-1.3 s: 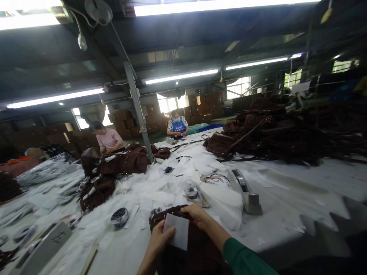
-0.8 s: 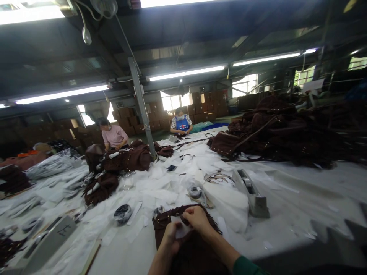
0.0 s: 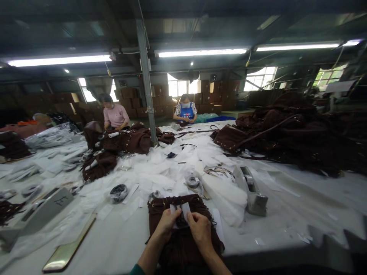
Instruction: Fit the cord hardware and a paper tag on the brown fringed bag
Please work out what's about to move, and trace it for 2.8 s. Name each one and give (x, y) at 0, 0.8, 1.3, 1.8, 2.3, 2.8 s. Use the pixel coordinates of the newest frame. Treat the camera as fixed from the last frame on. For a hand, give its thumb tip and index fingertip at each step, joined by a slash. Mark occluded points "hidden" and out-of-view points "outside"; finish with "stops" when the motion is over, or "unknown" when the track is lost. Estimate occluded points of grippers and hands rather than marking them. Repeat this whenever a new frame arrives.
small white paper sheet: (181, 212) (177, 212) (178, 218) (177, 219) (173, 222) (176, 216)
left hand: (183, 208)/(183, 211) (180, 209)/(177, 214) (178, 210)/(176, 216) (175, 211)/(174, 216) (175, 218)/(175, 218) (175, 225)/(176, 217)
right hand: (189, 211)/(186, 219) (180, 217)/(179, 223) (182, 215)/(180, 222) (173, 210)/(177, 219) unknown

